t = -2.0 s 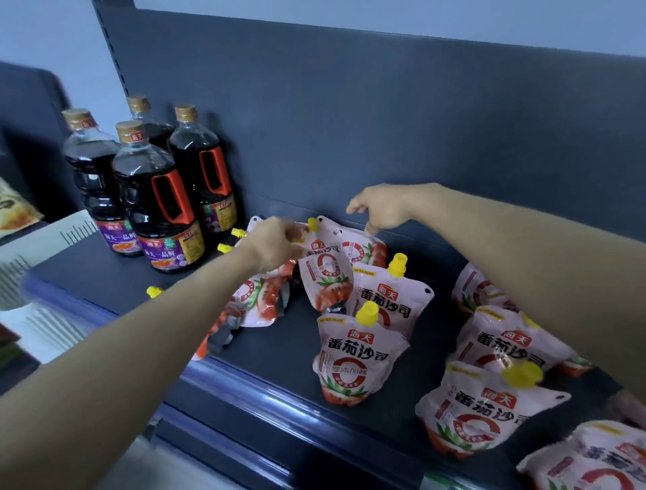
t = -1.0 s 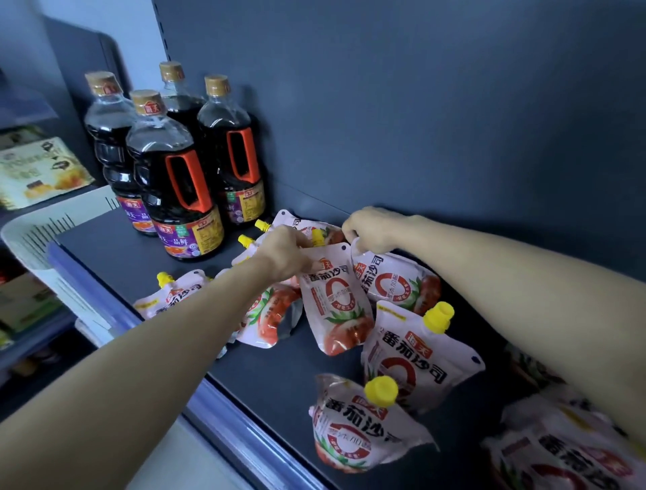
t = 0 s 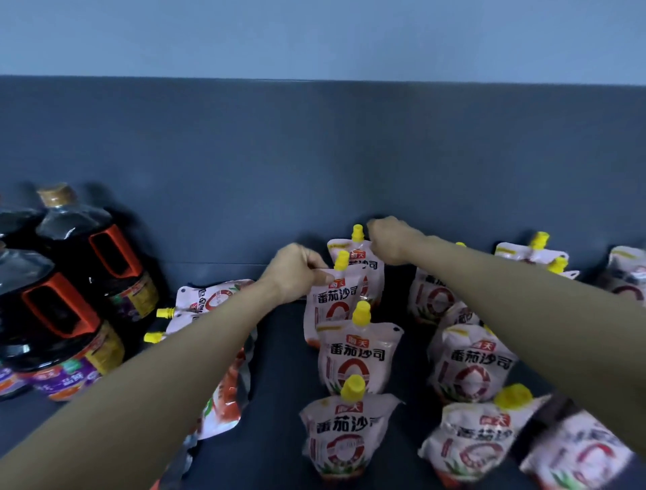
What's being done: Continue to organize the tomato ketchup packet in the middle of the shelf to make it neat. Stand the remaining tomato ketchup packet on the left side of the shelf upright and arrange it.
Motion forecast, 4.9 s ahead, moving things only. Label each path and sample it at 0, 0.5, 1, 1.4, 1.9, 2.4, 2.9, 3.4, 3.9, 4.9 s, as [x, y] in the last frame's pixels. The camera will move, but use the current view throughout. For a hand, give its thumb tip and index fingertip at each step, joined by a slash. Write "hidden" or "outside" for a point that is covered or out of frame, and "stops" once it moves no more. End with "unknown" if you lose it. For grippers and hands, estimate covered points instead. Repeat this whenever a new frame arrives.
pink ketchup pouch with yellow cap: [179, 465] [179, 465] [179, 465] [179, 465] [179, 465] [132, 461] [138, 452] [149, 417] [190, 430] [199, 426]
pink ketchup pouch with yellow cap: [222, 404] [222, 404] [222, 404] [222, 404] [222, 404] [211, 392] [220, 381] [224, 350] [240, 353] [243, 353]
pink ketchup pouch with yellow cap: [332, 301] [358, 293] [353, 296] stops
left hand: [330, 280]/[331, 282] [349, 286]/[351, 286] [294, 182]/[284, 154] [234, 165]/[210, 118] [116, 354]/[79, 323] [114, 443]/[67, 437] [104, 436]/[45, 410] [154, 353]/[139, 356] [184, 387]/[185, 376] [168, 342]/[142, 337]
right hand: [380, 241]/[377, 240] [371, 222]/[375, 220] [324, 162]/[329, 139] [261, 155]/[262, 128] [158, 313]/[139, 285] [183, 402]/[132, 379] [181, 400]/[148, 376] [199, 323]/[190, 313] [224, 332]/[211, 328] [200, 283]/[177, 262]

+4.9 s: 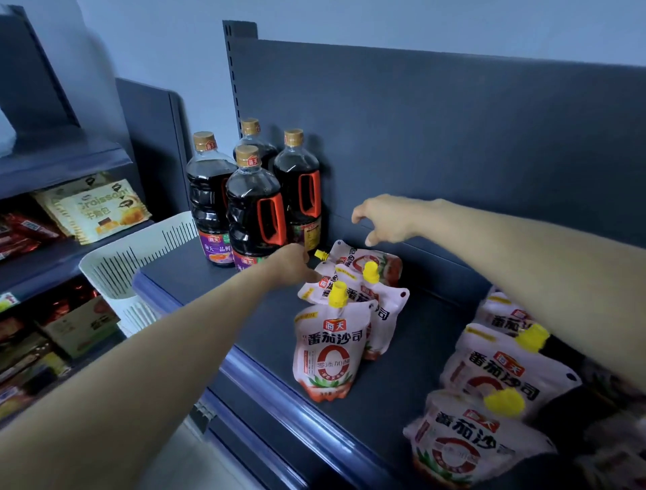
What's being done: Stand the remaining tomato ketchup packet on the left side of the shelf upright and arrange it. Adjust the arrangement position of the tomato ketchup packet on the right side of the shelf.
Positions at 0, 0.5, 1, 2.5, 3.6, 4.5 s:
pink ketchup pouch with yellow cap: [328, 278] [328, 292] [336, 270] [402, 282] stops
pink ketchup pouch with yellow cap: [365, 262] [359, 250] [373, 255] [427, 268] stops
left hand: [324, 277]/[307, 265] [329, 285]/[290, 257] [320, 274]/[313, 271] [396, 208]/[401, 206] outside unknown
right hand: [365, 241]/[352, 217] [362, 265]/[347, 241] [357, 268]/[333, 249] [458, 211]/[457, 210] outside unknown

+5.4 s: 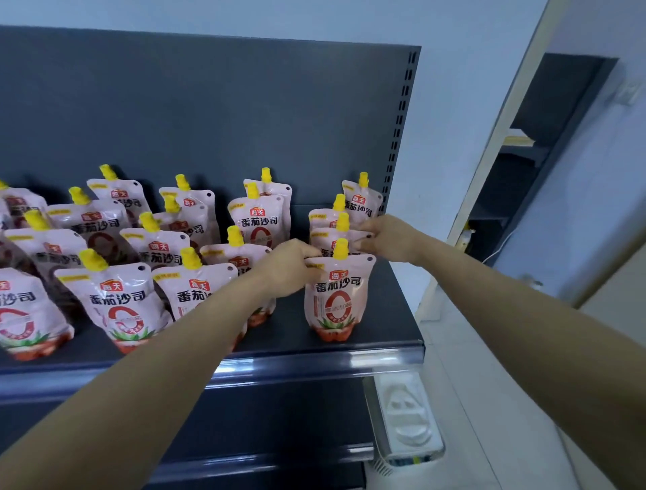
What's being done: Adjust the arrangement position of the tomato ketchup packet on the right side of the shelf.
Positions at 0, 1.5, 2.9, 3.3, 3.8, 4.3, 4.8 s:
pink ketchup pouch with yellow cap: [338, 296] [363, 301] stops
pink ketchup pouch with yellow cap: [338, 241] [356, 249] [366, 248] [367, 248] [357, 257] stops
pink ketchup pouch with yellow cap: [333, 219] [343, 223] [365, 219] [365, 219] [360, 225] stops
left hand: [326, 276]/[317, 283] [332, 238]/[332, 230] [352, 247]/[352, 250] [356, 242]/[354, 248] [346, 226]/[344, 228] [349, 221]/[344, 222] [344, 219]/[345, 219]
right hand: [356, 243]/[351, 246] [387, 218]/[373, 213] [382, 197]/[376, 202] [378, 181]/[381, 185] [368, 194]/[369, 201] [358, 187]/[366, 198] [363, 188]/[376, 198]

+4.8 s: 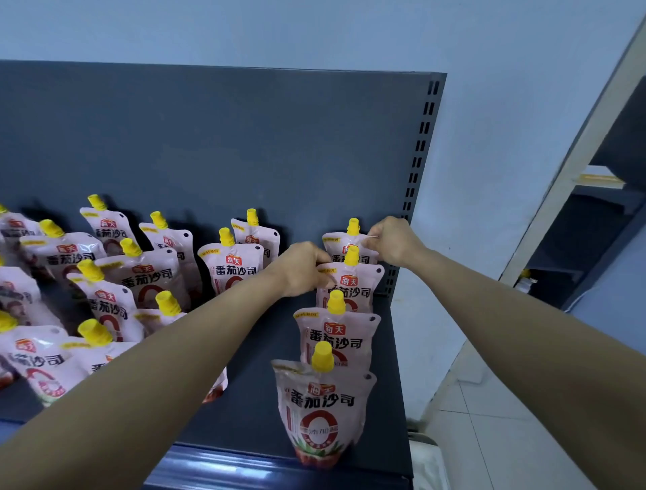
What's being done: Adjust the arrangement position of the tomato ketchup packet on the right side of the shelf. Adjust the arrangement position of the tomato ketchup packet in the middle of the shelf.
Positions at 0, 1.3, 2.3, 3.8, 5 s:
pink ketchup pouch with yellow cap: [98, 357] hidden [112, 396] [175, 395] [175, 395]
pink ketchup pouch with yellow cap: [164, 320] hidden [190, 352] [209, 320] [209, 320]
pink ketchup pouch with yellow cap: [258, 238] [258, 238] [258, 238] [238, 234] [243, 235]
pink ketchup pouch with yellow cap: [321, 412] [339, 407] [349, 418] stops
pink ketchup pouch with yellow cap: [337, 335] [345, 326] [313, 348] stops
pink ketchup pouch with yellow cap: [350, 284] [317, 292] stops
pink ketchup pouch with yellow cap: [350, 248] [322, 260] stops
left hand: [331, 281]/[333, 280] [326, 388]/[325, 388] [101, 362]/[112, 344] [151, 301]/[171, 274] [180, 256]/[200, 251]
right hand: [367, 241]/[380, 255] [354, 320]/[371, 322] [196, 327]/[217, 326] [245, 255]/[251, 243] [269, 231]/[268, 228]

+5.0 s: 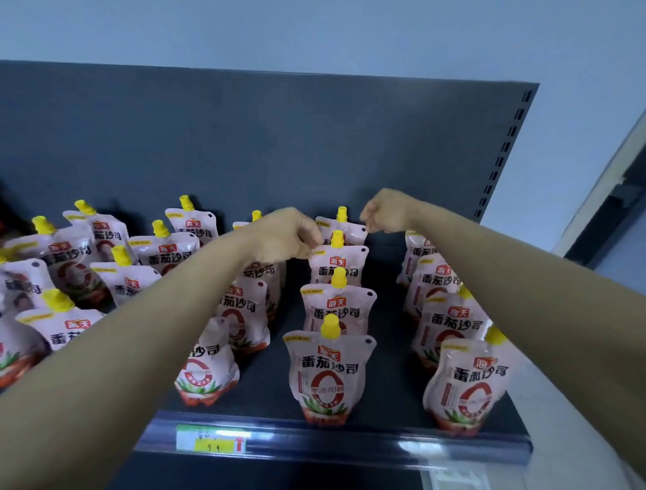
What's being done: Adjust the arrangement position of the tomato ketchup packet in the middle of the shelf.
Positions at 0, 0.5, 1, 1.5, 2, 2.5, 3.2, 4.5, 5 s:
pink ketchup pouch with yellow cap: [207, 364] [207, 364] [207, 364] [207, 364] [193, 358] [224, 369] [219, 370] stops
pink ketchup pouch with yellow cap: [242, 313] [242, 313] [242, 313] [242, 313] [214, 311] [217, 300] [225, 299] [243, 304] [240, 311]
pink ketchup pouch with yellow cap: [262, 275] [262, 275] [262, 275] [262, 275] [262, 275] [262, 275] [262, 275] [233, 258] [226, 260]
pink ketchup pouch with yellow cap: [338, 265] [339, 265] [342, 265] [325, 272] stops
pink ketchup pouch with yellow cap: [341, 231] [343, 234] [346, 234] [328, 243] stops
left hand: [308, 251]/[322, 246] [323, 248]/[324, 248] [326, 248]/[328, 247] [254, 218]/[260, 212] [174, 341]/[178, 339] [203, 351]/[214, 345] [191, 273]/[205, 258] [211, 293]/[191, 293] [223, 249]/[227, 246]
right hand: [371, 227]/[363, 224] [370, 237]/[371, 242] [372, 235]/[377, 240] [286, 230]/[284, 229] [240, 283]/[253, 282] [237, 283]/[252, 285] [266, 236]/[269, 230] [249, 242]/[253, 236] [270, 228]/[278, 217]

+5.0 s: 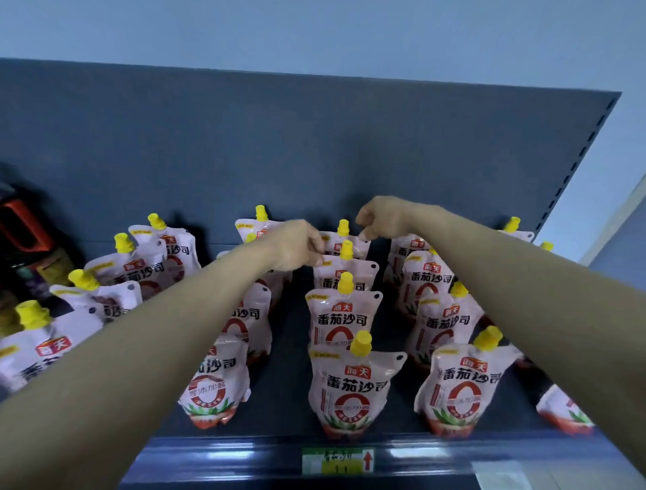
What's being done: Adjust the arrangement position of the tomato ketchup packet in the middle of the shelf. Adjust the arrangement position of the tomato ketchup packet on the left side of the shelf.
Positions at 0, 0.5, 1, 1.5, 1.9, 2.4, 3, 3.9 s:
pink ketchup pouch with yellow cap: [215, 384] [215, 384] [215, 384] [215, 384] [215, 384] [206, 397] [213, 391] [213, 391]
pink ketchup pouch with yellow cap: [248, 321] [248, 321] [248, 321] [248, 321] [248, 321] [229, 305] [229, 306] [233, 311]
pink ketchup pouch with yellow cap: [344, 274] [348, 274] [349, 275] [301, 292] stops
pink ketchup pouch with yellow cap: [343, 245] [342, 242] [346, 239] [292, 254] stops
left hand: [322, 261]/[321, 258] [329, 260]/[321, 267] [327, 258]/[321, 266] [259, 265]/[266, 258] [175, 311]/[156, 323] [194, 360]/[191, 372] [169, 322]/[179, 321] [212, 287]/[218, 288]
right hand: [360, 237]/[361, 225] [359, 237]/[373, 233] [363, 236]/[374, 231] [337, 233]/[338, 231] [221, 307]/[223, 298] [251, 287]/[261, 298] [247, 288]/[253, 292] [247, 246]/[257, 240]

